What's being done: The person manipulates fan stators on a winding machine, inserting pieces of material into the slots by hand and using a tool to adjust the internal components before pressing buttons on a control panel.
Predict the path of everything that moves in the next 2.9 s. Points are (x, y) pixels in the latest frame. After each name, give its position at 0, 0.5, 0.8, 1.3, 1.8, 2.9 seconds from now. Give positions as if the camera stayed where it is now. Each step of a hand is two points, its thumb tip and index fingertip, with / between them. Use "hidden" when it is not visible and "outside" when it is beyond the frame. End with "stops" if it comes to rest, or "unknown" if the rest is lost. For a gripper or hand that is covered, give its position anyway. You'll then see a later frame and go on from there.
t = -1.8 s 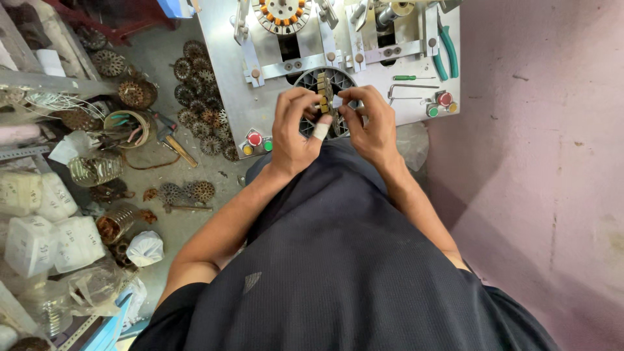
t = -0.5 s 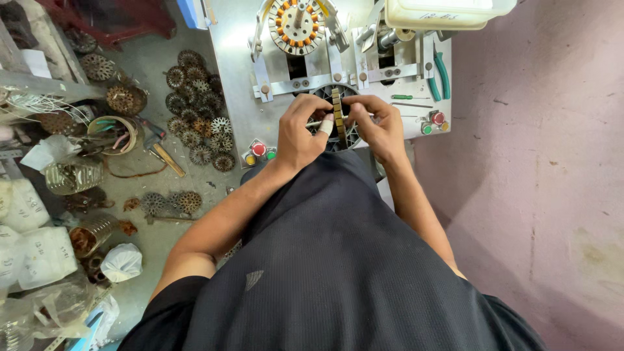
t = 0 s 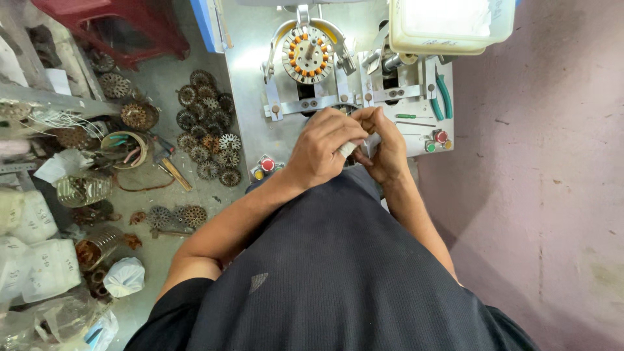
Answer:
small white insulation piece: hidden (352, 133) (354, 126) (369, 123) (367, 123) (388, 121)
left hand: (354, 140)/(363, 134) (346, 129)/(360, 123) (342, 127)/(345, 114) (315, 85)/(310, 73) (313, 78)/(309, 66) (287, 124)/(267, 100)
right hand: (386, 107)/(356, 117) (359, 138)/(361, 130) (363, 127)/(365, 124) (377, 124)/(379, 123) (375, 124)/(377, 123) (398, 113)/(397, 114)

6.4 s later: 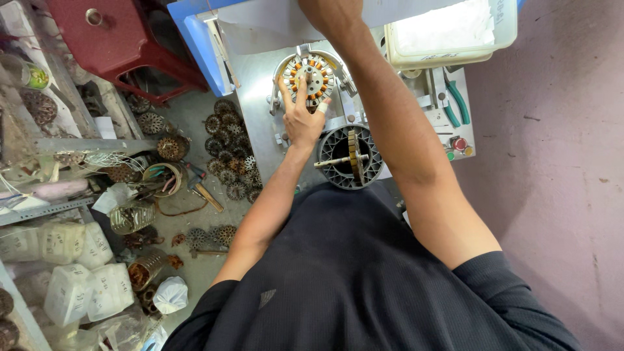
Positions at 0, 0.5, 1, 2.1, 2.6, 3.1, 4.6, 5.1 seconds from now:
small white insulation piece: hidden hidden hidden hidden hidden hidden (362, 112) (370, 139)
left hand: (331, 98)/(304, 71) (332, 98)/(303, 69) (329, 110)/(290, 77) (324, 105)/(281, 79) (323, 105)/(281, 78) (324, 107)/(281, 80) (293, 192)/(285, 185) (296, 194)/(281, 182)

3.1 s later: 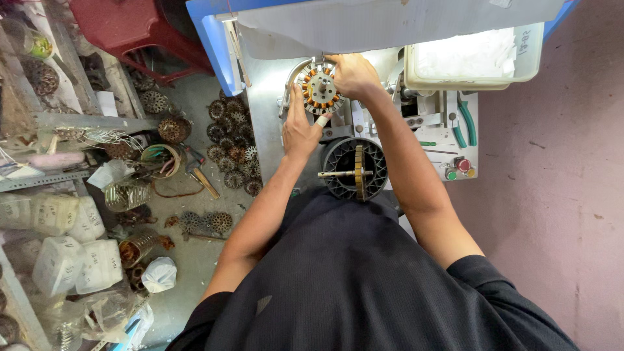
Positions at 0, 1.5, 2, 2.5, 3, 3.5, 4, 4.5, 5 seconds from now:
small white insulation piece: hidden (372, 128) (376, 156) (376, 162) (361, 176) (359, 181) (356, 183) (370, 165) (365, 173)
left hand: (333, 114)/(293, 81) (292, 193)/(285, 185) (295, 195)/(281, 182) (293, 175)/(287, 170) (359, 184)/(355, 172) (350, 187)/(352, 182) (348, 190)/(350, 185) (369, 206)/(362, 141) (361, 200)/(365, 152)
right hand: (341, 64)/(328, 55) (379, 124)/(379, 122) (383, 154)/(384, 152) (384, 164)/(386, 161) (369, 180)/(371, 175) (359, 185)/(364, 181) (360, 186)/(362, 178) (376, 170)/(377, 160) (369, 174)/(369, 168)

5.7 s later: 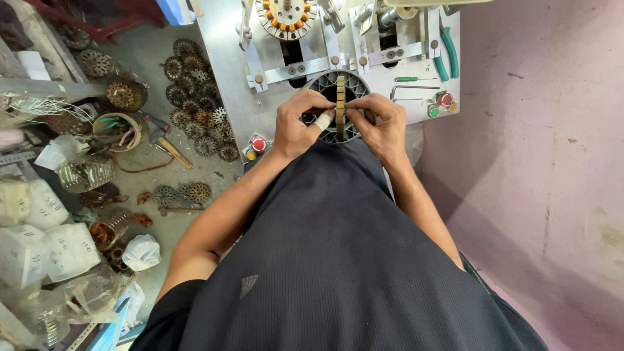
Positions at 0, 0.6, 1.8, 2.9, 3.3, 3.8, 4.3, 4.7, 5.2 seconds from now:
bare stator core with shaft: (340, 107) (341, 96) (341, 96) (339, 106) (340, 101) (340, 105) (342, 93) stops
small white insulation piece: hidden hidden (358, 111) (344, 107) (343, 109) hidden hidden hidden hidden
left hand: (329, 112)/(330, 104) (363, 130)/(363, 120) (351, 112)/(350, 107) (340, 141)/(346, 81) (333, 123)/(332, 86) (327, 113)/(328, 104) (356, 126)/(358, 115) (353, 130)/(355, 118) (339, 103)/(343, 93)
right hand: (350, 112)/(350, 103) (400, 91)/(357, 77) (365, 112)/(370, 108) (351, 109)/(350, 102) (349, 114)/(352, 97) (346, 113)/(347, 106) (404, 87)/(357, 83) (393, 92)/(351, 86) (349, 120)/(357, 114)

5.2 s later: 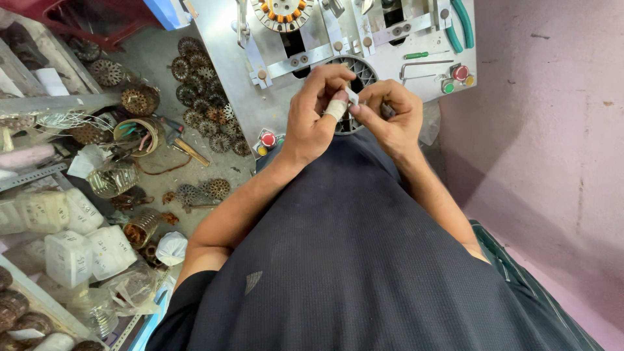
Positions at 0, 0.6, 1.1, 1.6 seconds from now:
left hand: (343, 93)/(347, 83) (353, 109)/(352, 103) (349, 106)/(347, 98) (358, 132)/(347, 66)
right hand: (356, 108)/(364, 102) (367, 103)/(370, 100) (355, 104)/(356, 91) (356, 92)/(358, 88)

